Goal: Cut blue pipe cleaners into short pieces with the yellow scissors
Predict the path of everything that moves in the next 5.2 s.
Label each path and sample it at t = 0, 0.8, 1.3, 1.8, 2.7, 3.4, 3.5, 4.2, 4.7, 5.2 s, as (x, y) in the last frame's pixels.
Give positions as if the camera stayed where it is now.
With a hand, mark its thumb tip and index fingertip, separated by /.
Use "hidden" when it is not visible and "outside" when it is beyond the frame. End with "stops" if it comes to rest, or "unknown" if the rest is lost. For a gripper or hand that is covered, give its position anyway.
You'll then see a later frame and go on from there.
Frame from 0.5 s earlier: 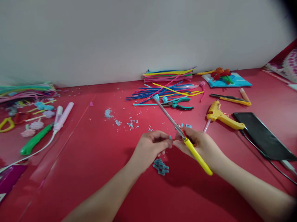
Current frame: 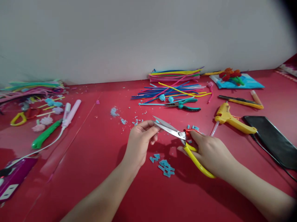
yellow-handled scissors: (183, 138) (183, 139) (183, 138) (185, 134) (194, 136) (183, 138) (183, 138) (183, 138) (184, 136) (199, 131)
short blue pipe cleaner piece: (157, 123) (157, 122) (157, 122) (163, 125) (177, 138) (157, 122) (157, 122) (157, 121) (157, 122) (179, 139)
left hand: (160, 128)/(161, 130) (159, 127)/(160, 128) (159, 127)/(161, 127) (165, 129)/(166, 131) (177, 141)/(177, 142) (160, 127)/(160, 128) (160, 128)/(160, 129) (160, 127)/(161, 127) (160, 126)/(160, 127) (178, 139)/(181, 145)
right hand: (184, 147)/(192, 144) (185, 147)/(194, 146) (185, 147)/(195, 147) (185, 143)/(193, 143) (186, 144)/(191, 144) (183, 147)/(191, 145) (183, 147)/(192, 145) (184, 147)/(195, 147) (185, 146)/(197, 146) (187, 140)/(186, 141)

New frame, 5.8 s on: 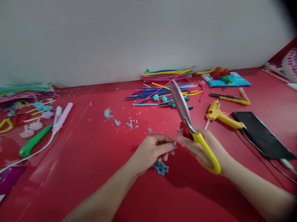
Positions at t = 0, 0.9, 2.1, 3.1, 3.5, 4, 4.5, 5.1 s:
yellow-handled scissors: (191, 129) (192, 122) (179, 141) (177, 136) stops
short blue pipe cleaner piece: hidden hidden (167, 154) (152, 123) (150, 121) stops
left hand: (175, 145)/(176, 150) (157, 136)/(160, 136) (163, 155)/(165, 159) (155, 126)/(155, 128) (151, 126)/(153, 128) stops
right hand: (180, 139)/(183, 141) (195, 126)/(198, 130) (176, 149)/(182, 151) (174, 147)/(184, 141) (175, 146)/(184, 143) (176, 146)/(185, 144) (175, 146)/(184, 145) (176, 147)/(187, 145)

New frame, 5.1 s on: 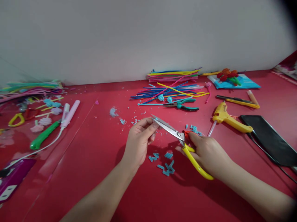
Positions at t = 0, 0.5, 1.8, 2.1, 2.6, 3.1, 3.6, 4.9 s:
yellow-handled scissors: (181, 139) (181, 138) (195, 132) (197, 130) (192, 137) (182, 136) (181, 138) (182, 136)
short blue pipe cleaner piece: (156, 120) (155, 120) (177, 138) (182, 147) (180, 146) (159, 123) (155, 121) (156, 122)
left hand: (158, 125)/(159, 127) (158, 125)/(157, 127) (176, 137)/(177, 141) (181, 145)/(182, 153) (180, 149)/(180, 151) (161, 128)/(160, 128) (159, 127)/(157, 127) (158, 125)/(158, 126)
right hand: (181, 148)/(192, 147) (181, 148)/(193, 147) (182, 142)/(182, 141) (183, 140)/(184, 144) (181, 144)/(183, 146) (181, 146)/(190, 142) (180, 147)/(189, 145) (182, 146)/(194, 145)

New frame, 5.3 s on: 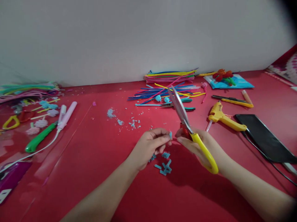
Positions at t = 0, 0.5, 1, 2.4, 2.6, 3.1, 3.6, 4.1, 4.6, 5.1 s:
yellow-handled scissors: (190, 131) (189, 134) (178, 136) (179, 138) (179, 138) (190, 131) (190, 136) (179, 136) (176, 139) (176, 139)
short blue pipe cleaner piece: (171, 135) (178, 145) (155, 124) (152, 120) (152, 120) (172, 136) (178, 146) (156, 124) (151, 121) (151, 121)
left hand: (170, 137)/(171, 139) (179, 148)/(178, 149) (157, 127)/(155, 128) (154, 126)/(154, 126) (154, 125)/(154, 125) (172, 138)/(173, 141) (178, 148)/(177, 148) (157, 128)/(157, 129) (152, 126)/(153, 127) (152, 126)/(153, 126)
right hand: (179, 140)/(180, 141) (178, 143)/(182, 144) (177, 147)/(187, 144) (178, 147)/(189, 147) (179, 146)/(189, 147) (179, 140)/(181, 142) (181, 144)/(184, 146) (178, 147)/(187, 142) (177, 147)/(186, 145) (176, 146)/(186, 146)

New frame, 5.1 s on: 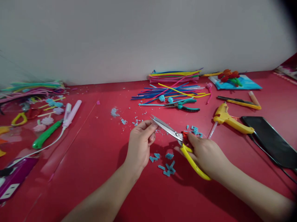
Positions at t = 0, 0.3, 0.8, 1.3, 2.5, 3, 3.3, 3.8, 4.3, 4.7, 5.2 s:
yellow-handled scissors: (181, 139) (181, 139) (187, 134) (198, 133) (187, 142) (190, 134) (194, 133) (200, 123) (195, 129) (190, 134) (191, 134)
short blue pipe cleaner piece: (155, 121) (154, 121) (162, 124) (182, 144) (160, 122) (169, 129) (183, 145) (194, 146) (194, 146) hidden hidden
short blue pipe cleaner piece: (173, 164) (173, 164) (173, 164) (173, 164) (173, 164) (173, 164) (173, 164) (173, 164) (173, 164) (175, 157) (178, 147)
left hand: (157, 126)/(157, 126) (157, 126)/(158, 126) (163, 127)/(164, 128) (182, 146)/(183, 148) (160, 126)/(161, 127) (169, 131)/(169, 134) (184, 148)/(184, 150) (170, 137)/(172, 142) (171, 153)/(173, 151) (176, 162)/(173, 161) (180, 145)/(178, 149)
right hand: (180, 147)/(190, 148) (181, 147)/(190, 148) (184, 142)/(192, 143) (185, 141)/(187, 143) (181, 154)/(196, 156) (183, 146)/(191, 148) (185, 145)/(188, 145) (203, 130)/(207, 134) (194, 138)/(199, 142) (192, 140)/(199, 144) (187, 146)/(186, 146)

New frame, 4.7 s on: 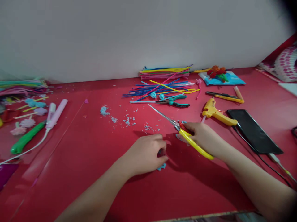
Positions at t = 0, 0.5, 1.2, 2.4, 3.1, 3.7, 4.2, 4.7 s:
yellow-handled scissors: (179, 129) (179, 129) (178, 132) (173, 135) (173, 135) (174, 133) (185, 124) (182, 131)
short blue pipe cleaner piece: (164, 152) (167, 142) (171, 141) (146, 118) (146, 117) (147, 118) (170, 139) (170, 139)
left hand: (166, 156)/(163, 156) (168, 140)/(168, 144) (170, 145)/(170, 146) (148, 123)/(147, 125) (149, 123)/(148, 124) (149, 123)/(149, 123) (169, 138)/(172, 142) (170, 141)/(170, 143)
right hand: (181, 135)/(187, 138) (175, 141)/(175, 141) (175, 144)/(176, 144) (172, 144)/(182, 140) (172, 143)/(183, 142) (173, 141)/(184, 141) (173, 135)/(173, 137) (173, 139)/(177, 140)

